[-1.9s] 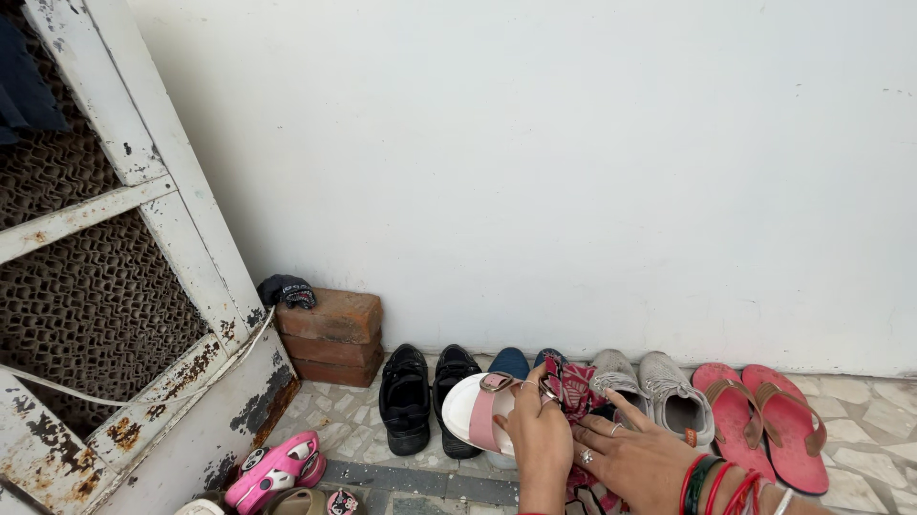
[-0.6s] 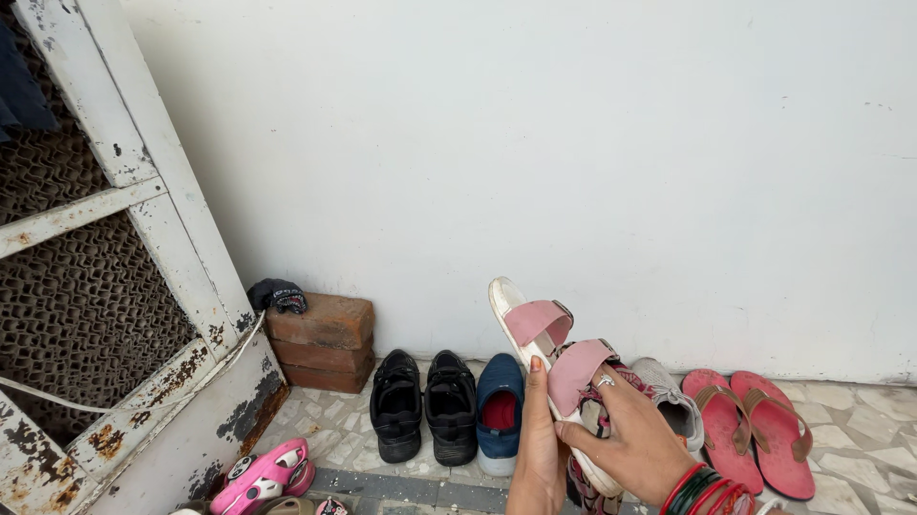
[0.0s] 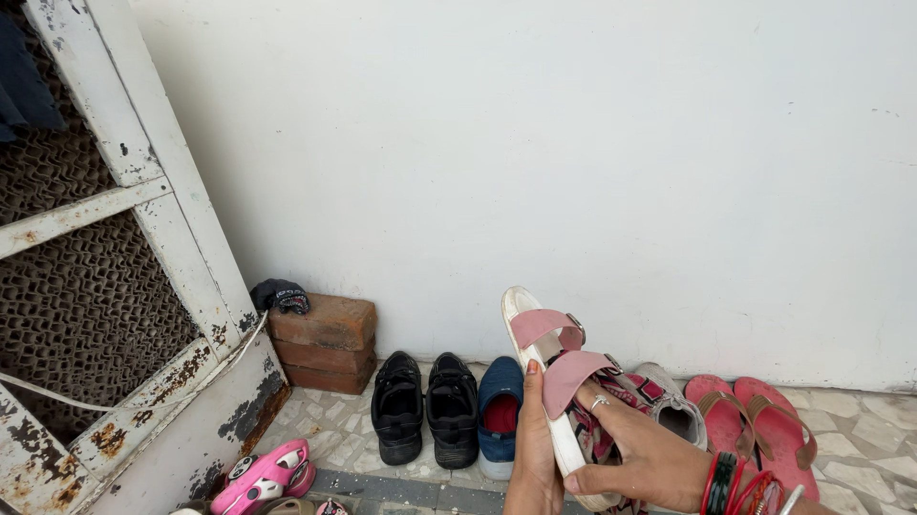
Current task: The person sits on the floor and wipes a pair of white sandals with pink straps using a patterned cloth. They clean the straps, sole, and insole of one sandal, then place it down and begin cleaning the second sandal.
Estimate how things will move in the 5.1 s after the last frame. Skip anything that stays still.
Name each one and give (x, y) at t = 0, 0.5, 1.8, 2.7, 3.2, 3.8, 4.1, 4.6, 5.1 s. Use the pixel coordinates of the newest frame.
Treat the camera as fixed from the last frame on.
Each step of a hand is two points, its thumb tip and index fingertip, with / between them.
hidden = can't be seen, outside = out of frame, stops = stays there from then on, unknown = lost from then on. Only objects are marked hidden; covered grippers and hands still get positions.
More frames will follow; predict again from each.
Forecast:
white sandal with pink straps: (557, 389) (571, 392) (602, 412) (489, 406) (467, 401) (534, 403) (544, 398) (522, 388) (548, 391)
pink and black patterned cloth: (608, 415) (613, 407) (653, 442) (689, 456) (743, 454) (673, 439) (643, 470) (691, 475) (657, 464)
left hand: (527, 364)/(573, 365) (549, 363)/(582, 369) (532, 362)/(526, 394) (488, 362)/(503, 366) (491, 386)/(494, 375) (534, 365)/(547, 358) (564, 358)/(572, 341) (507, 349)/(542, 336) (508, 354)/(552, 338)
right hand: (576, 482)/(568, 392) (562, 460)/(562, 384) (606, 402)/(605, 382) (729, 397)/(706, 374) (792, 389)/(783, 371) (671, 356)/(655, 356) (576, 430)/(595, 418) (670, 405)/(676, 395) (595, 411)/(591, 398)

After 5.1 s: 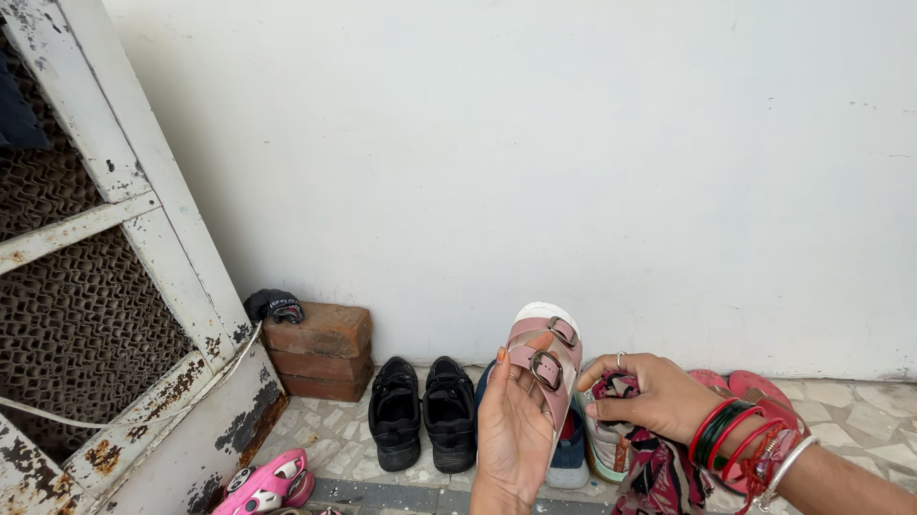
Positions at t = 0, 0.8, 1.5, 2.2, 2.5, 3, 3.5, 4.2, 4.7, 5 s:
white sandal with pink straps: (539, 389) (560, 397) (487, 395) (487, 388) (515, 382) (538, 391) (456, 397) (484, 401) (474, 414) (475, 417)
pink and black patterned cloth: (649, 458) (643, 456) (754, 478) (711, 483) (604, 467) (624, 466) (660, 472) (684, 470) (698, 461) (701, 461)
left hand: (498, 354)/(542, 336) (493, 350)/(550, 344) (458, 352)/(501, 346) (447, 353)/(495, 344) (465, 348)/(521, 341) (469, 352)/(521, 357) (413, 359)/(451, 356) (450, 354)/(492, 353) (459, 354)/(497, 365) (462, 352)/(499, 366)
right hand: (587, 408)/(584, 395) (591, 404)/(596, 406) (746, 417)/(757, 399) (672, 445)/(669, 417) (563, 422)/(562, 387) (566, 407)/(563, 399) (627, 403)/(638, 402) (632, 427)/(630, 399) (643, 404)/(655, 397) (638, 414)/(650, 399)

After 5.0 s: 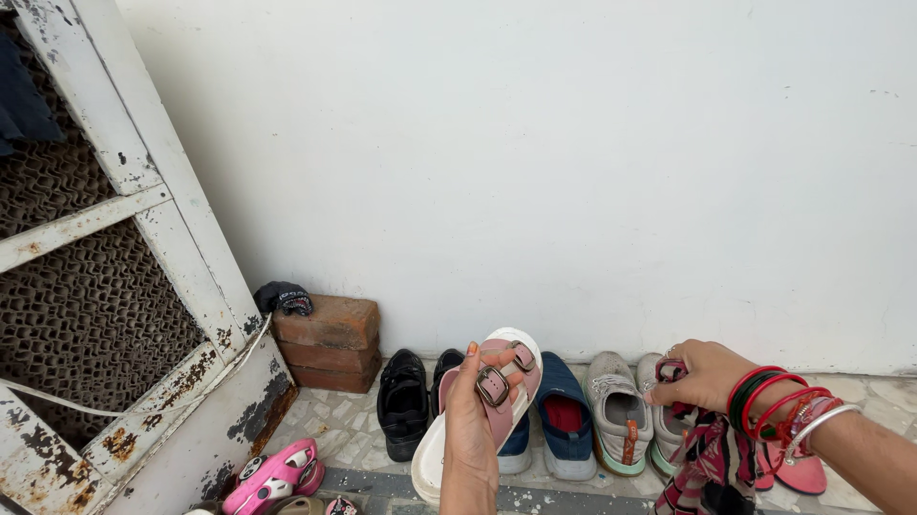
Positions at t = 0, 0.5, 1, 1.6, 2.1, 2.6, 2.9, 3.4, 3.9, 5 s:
white sandal with pink straps: (481, 409) (531, 413) (563, 436) (516, 412) (515, 399) (545, 414) (560, 422) (536, 406) (530, 398) (514, 394)
pink and black patterned cloth: (709, 455) (700, 414) (660, 393) (579, 451) (615, 407) (605, 321) (586, 362) (594, 378) (614, 352) (621, 377)
left hand: (468, 344)/(506, 359) (511, 352)/(534, 386) (625, 445)/(613, 409) (568, 418)/(552, 402) (545, 370)/(543, 364) (514, 372)/(533, 391) (535, 370)/(557, 368) (515, 363)/(554, 351) (583, 374)/(566, 348) (515, 354)/(544, 344)
right hand: (645, 407)/(658, 392) (652, 296)/(639, 356) (673, 287)/(641, 285) (675, 346)/(692, 347) (657, 341)/(649, 339) (645, 286)/(632, 259) (601, 372)/(597, 321) (614, 379)/(594, 328) (651, 392)/(574, 328) (661, 391)/(585, 310)

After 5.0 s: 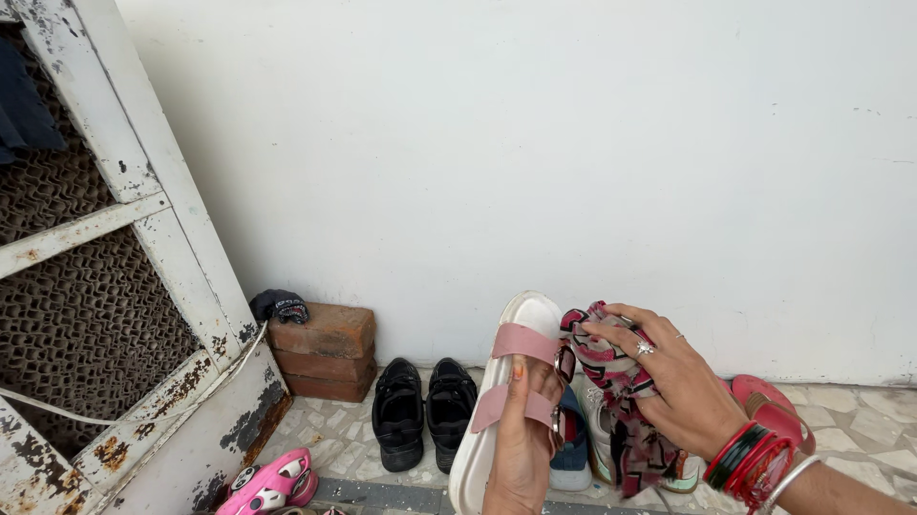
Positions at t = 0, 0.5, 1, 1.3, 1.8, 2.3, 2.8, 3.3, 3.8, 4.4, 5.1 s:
white sandal with pink straps: (512, 401) (526, 402) (532, 399) (530, 395) (521, 397) (522, 408) (521, 411) (516, 423) (533, 405) (546, 420) (526, 431)
pink and black patterned cloth: (616, 383) (608, 396) (584, 364) (628, 376) (630, 354) (619, 329) (609, 336) (577, 368) (613, 375) (615, 361) (560, 390)
left hand: (513, 360)/(541, 351) (492, 366)/(549, 343) (486, 366)/(538, 342) (471, 374)/(530, 342) (487, 359)/(542, 332) (501, 367)/(574, 354) (529, 368)/(590, 375) (521, 373)/(571, 386) (463, 382)/(550, 353) (516, 383)/(577, 374) (614, 458)/(611, 406)
right hand: (656, 397)/(581, 317) (669, 418)/(588, 353) (645, 400)/(568, 352) (670, 387)/(607, 324) (648, 371)/(606, 309) (661, 369)/(596, 302) (652, 386)/(589, 320) (616, 398)/(552, 351) (646, 401)/(599, 317) (659, 382)/(601, 322) (594, 436)/(534, 405)

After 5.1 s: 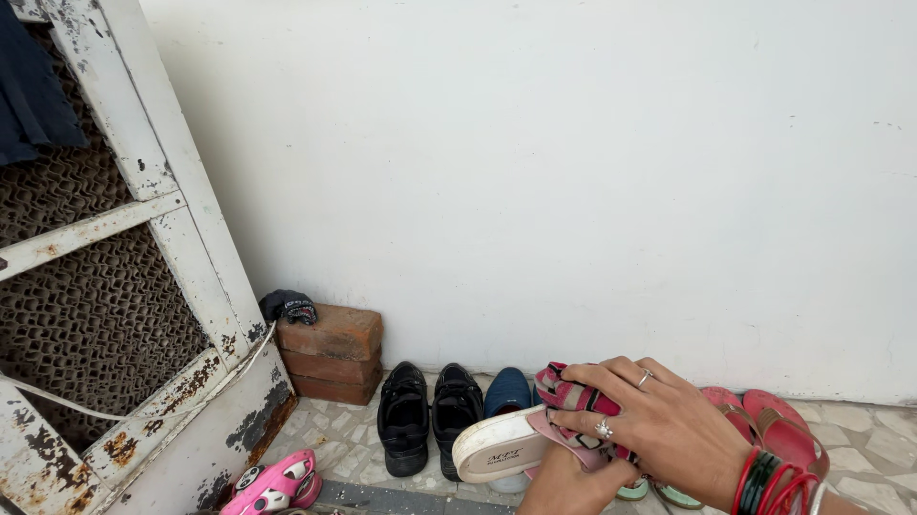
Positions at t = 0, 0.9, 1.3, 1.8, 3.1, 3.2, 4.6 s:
white sandal with pink straps: (542, 441) (551, 434) (552, 430) (520, 413) (511, 409) (528, 406) (524, 422)
pink and black patterned cloth: (576, 401) (602, 391) (610, 369) (687, 378) (615, 352) (579, 403) (560, 411)
left hand: (631, 471)/(627, 418) (624, 466)/(628, 465) (617, 461)/(618, 456) (539, 394)/(560, 383) (483, 376)/(514, 353) (491, 382)/(531, 356) (492, 396)/(548, 366)
right hand: (610, 447)/(550, 414) (622, 431)/(578, 407) (649, 407)/(589, 381) (704, 357)/(681, 314) (658, 399)/(615, 330) (630, 431)/(572, 377) (605, 445)/(534, 381)

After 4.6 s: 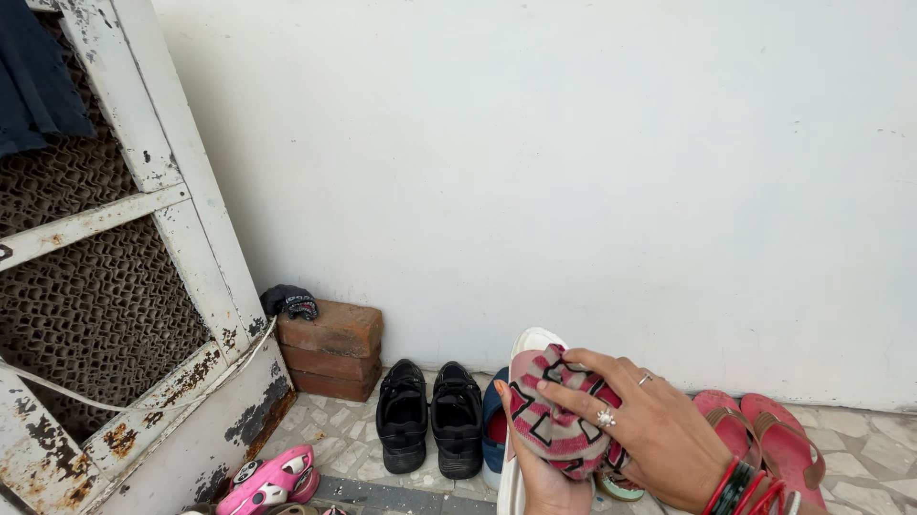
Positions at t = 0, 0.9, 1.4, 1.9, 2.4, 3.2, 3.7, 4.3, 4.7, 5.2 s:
white sandal with pink straps: (524, 422) (538, 417) (532, 424) (531, 418) (561, 415) (535, 423) (555, 407) (558, 430) (550, 445) (542, 447)
pink and black patterned cloth: (562, 412) (611, 384) (673, 359) (676, 389) (655, 395) (650, 418) (616, 427) (642, 439) (583, 422) (580, 439)
left hand: (492, 395)/(549, 366) (523, 382)/(562, 364) (524, 373)/(548, 368) (506, 374)/(544, 365) (555, 378)/(586, 425) (523, 402)/(528, 406) (538, 394)/(540, 407) (518, 412)/(537, 396) (526, 405)/(544, 392) (520, 407)/(533, 398)
right hand: (606, 448)/(536, 381) (664, 411)/(603, 341) (713, 383)/(680, 300) (696, 386)/(679, 350) (646, 371)/(643, 339) (688, 391)/(658, 349) (667, 435)/(615, 376) (691, 424)/(638, 376) (636, 426)/(568, 372) (625, 436)/(557, 377)

